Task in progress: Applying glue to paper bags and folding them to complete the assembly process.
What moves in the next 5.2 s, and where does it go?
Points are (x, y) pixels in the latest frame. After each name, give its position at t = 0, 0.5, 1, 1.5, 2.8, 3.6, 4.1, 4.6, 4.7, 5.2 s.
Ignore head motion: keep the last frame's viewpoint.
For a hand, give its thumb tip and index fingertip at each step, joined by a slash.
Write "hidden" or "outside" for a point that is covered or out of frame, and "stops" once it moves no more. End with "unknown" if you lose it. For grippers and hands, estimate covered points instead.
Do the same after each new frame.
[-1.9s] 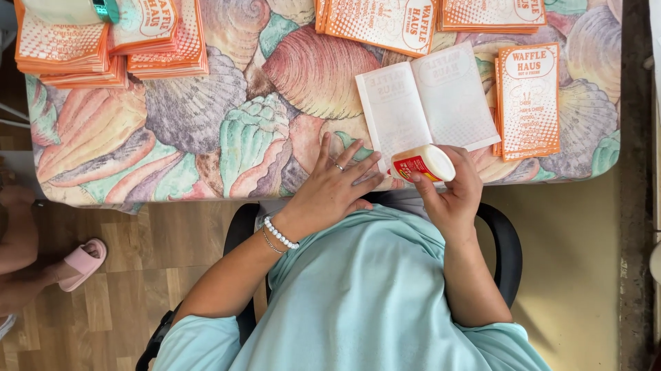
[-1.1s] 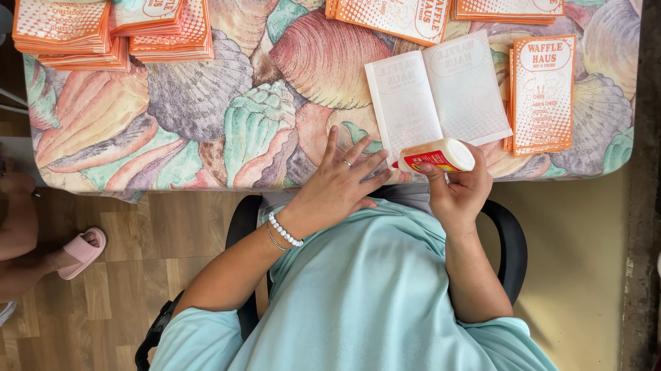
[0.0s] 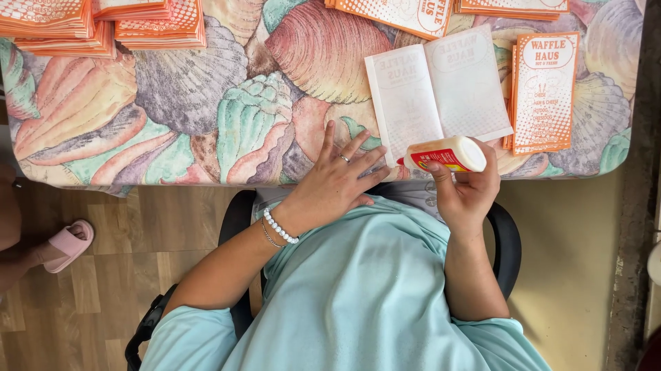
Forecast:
white glue bottle with red label: (444, 156) (450, 152) (467, 148) (496, 143) (565, 127) (426, 134) (412, 108) (401, 67) (399, 58) (377, 4)
orange and white paper bag: (438, 94) (438, 92) (438, 93) (440, 92) (434, 97) (431, 92) (422, 76) (414, 117) (413, 116) (408, 104)
left hand: (379, 203)/(389, 171) (377, 202)/(388, 170) (376, 201)/(387, 171) (372, 203)/(388, 171) (370, 204)/(387, 169) (369, 198)/(386, 171) (368, 198)/(383, 170) (369, 198)/(382, 171) (368, 197)/(381, 170) (363, 185)/(383, 168)
right hand: (437, 162)/(467, 141) (445, 155)/(473, 138) (464, 152)/(491, 137) (492, 141)/(521, 135) (562, 123)/(609, 124) (424, 139)/(448, 118) (414, 114)/(437, 92) (410, 76)/(434, 50) (409, 67)/(433, 42) (389, 17)/(411, 6)

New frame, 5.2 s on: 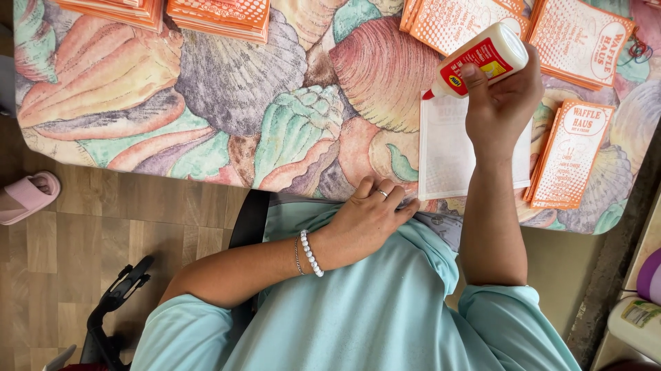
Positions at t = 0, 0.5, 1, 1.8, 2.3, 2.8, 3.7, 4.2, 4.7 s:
white glue bottle with red label: (479, 62) (607, 149) (612, 225) outside outside stops
orange and white paper bag: (454, 144) (488, 148) (483, 153) (499, 242) (466, 224) (521, 213) (562, 258) (533, 250) (529, 243)
left hand: (393, 214)/(415, 200) (424, 187)/(393, 195) (455, 129)/(491, 76) (441, 159)/(471, 181) (462, 186)/(496, 176) (463, 192)/(462, 188) (529, 217)/(535, 212) (524, 212)/(527, 205) (465, 151)/(459, 167)
right hand: (468, 62)/(492, 57) (623, 151)/(619, 132) (609, 224)/(626, 230) (640, 231)/(648, 224) (494, 219)/(496, 217) (526, 220)/(619, 180) (564, 222)/outside (545, 217)/outside (555, 216)/outside

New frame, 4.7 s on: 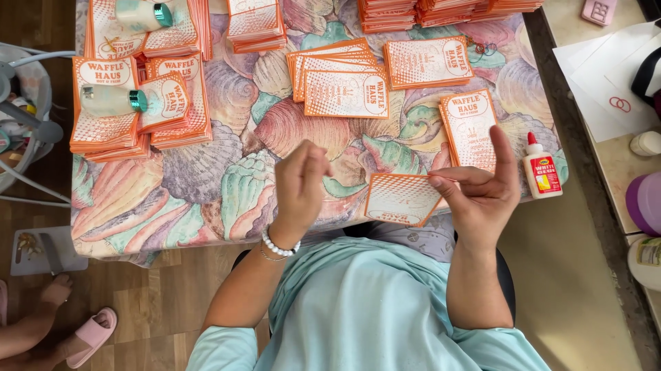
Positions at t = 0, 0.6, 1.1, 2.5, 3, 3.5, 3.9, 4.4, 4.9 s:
orange and white paper bag: (403, 199) (387, 206) (373, 204) (391, 180) (397, 189) (397, 189) (386, 176) (384, 185) (375, 172)
left hand: (315, 152)/(331, 166) (374, 189)/(373, 186) (353, 188)/(352, 188) (347, 159)/(349, 153) (348, 173)/(348, 170) (344, 172)/(346, 168) (356, 171)/(360, 167) (354, 170)/(353, 167) (340, 164)/(341, 163)
right hand: (427, 176)/(502, 126) (409, 189)/(474, 130) (491, 157)/(558, 122) (434, 175)/(465, 132) (448, 170)/(485, 138) (465, 168)/(493, 138) (399, 183)/(416, 146) (421, 166)/(426, 171) (405, 174)/(415, 146)

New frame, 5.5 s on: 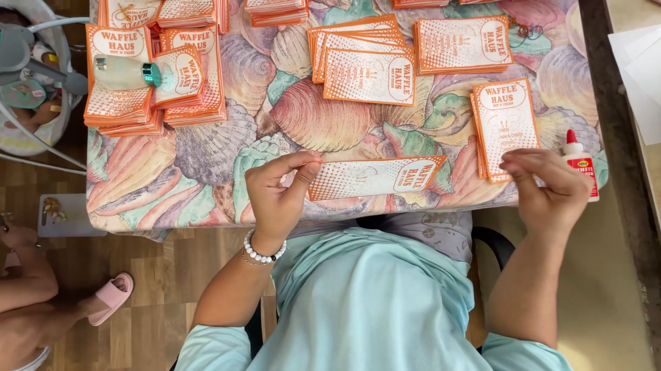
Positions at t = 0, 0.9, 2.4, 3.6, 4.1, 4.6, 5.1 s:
orange and white paper bag: (374, 177) (395, 208) (523, 118) hidden hidden hidden hidden
small stack of orange and white paper bags: (506, 124) (506, 124) (538, 93) (510, 131) (465, 144) (457, 149) (457, 150)
left hand: (316, 162)/(315, 157) (385, 191)/(396, 189) (501, 109)/(495, 105) (477, 122)/(484, 120) (422, 135)/(428, 125) (430, 129)/(429, 132) (429, 98)/(443, 97)
right hand: (507, 157)/(507, 161) (443, 220)/(453, 149) (507, 133)/(553, 95) (516, 142)/(602, 102) (492, 141)/(495, 142) (488, 147)/(492, 148) (488, 149)/(491, 148)

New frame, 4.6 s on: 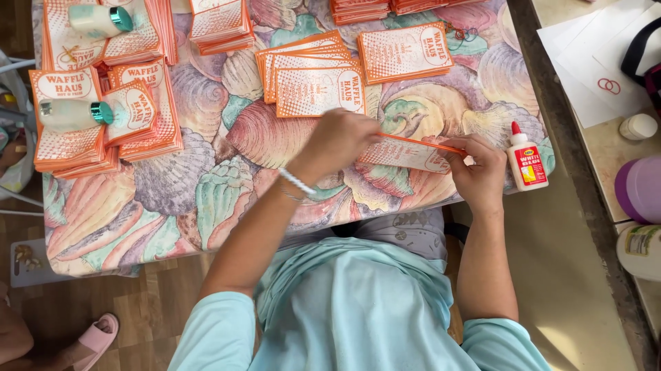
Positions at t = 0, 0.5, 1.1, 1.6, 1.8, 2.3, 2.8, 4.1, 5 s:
small stack of orange and white paper bags: (408, 153) (409, 152) (411, 151) (403, 149) (408, 150) (407, 144) (407, 44) stops
orange and white paper bag: (320, 91) (320, 91) (320, 91) (320, 91) (320, 91) (320, 91) (320, 91) (302, 98) (375, 135)
left hand: (381, 136)/(381, 138) (368, 108)/(387, 104) (386, 125)/(395, 135) (385, 146)/(383, 142) (389, 155)/(390, 151) (366, 131)/(364, 138) (344, 33)/(331, 33) (286, 134)/(255, 51) (342, 160)/(342, 152)
right hand: (439, 147)/(442, 147) (439, 148)/(441, 147) (414, 152)/(431, 126) (426, 137)/(428, 139) (432, 143)/(434, 142) (436, 135)/(449, 116) (434, 39)/(433, 26) (317, 110)/(309, 63) (378, 140)/(433, 65)

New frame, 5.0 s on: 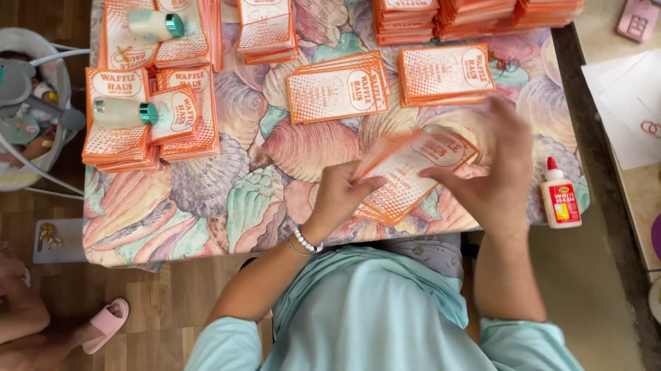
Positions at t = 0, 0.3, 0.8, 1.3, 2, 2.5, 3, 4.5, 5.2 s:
orange and white paper bag: (418, 165) (433, 169) (472, 169) (476, 169) (476, 169) (476, 169) (476, 169) (476, 169) (476, 164)
orange and white paper bag: hidden (392, 152) (385, 175) (380, 173) (419, 164) stops
orange and white paper bag: hidden (369, 156) (355, 154) (354, 154) (355, 182) (364, 174) (364, 176) (361, 180) (363, 169)
orange and white paper bag: hidden (360, 155) (345, 153) (344, 152) (328, 156) (311, 181) stops
orange and white paper bag: hidden (351, 153) (330, 153) (329, 150) (308, 154) (275, 160) (253, 191) (256, 192) (259, 193)
left hand: (376, 181)/(375, 173) (373, 180)/(367, 185) (366, 173)/(357, 170) (362, 175)/(353, 173) (329, 174)/(331, 192) (291, 173)/(288, 190) (243, 181)/(216, 172) (280, 211)/(272, 179) (406, 224)/(405, 203)
right hand: (419, 170)/(488, 105) (425, 180)/(443, 168) (426, 181)/(441, 155) (391, 198)/(384, 173) (354, 214)/(358, 179) (328, 222)/(325, 189) (323, 213)/(322, 184) (359, 217)/(362, 188) (477, 197)/(515, 191)

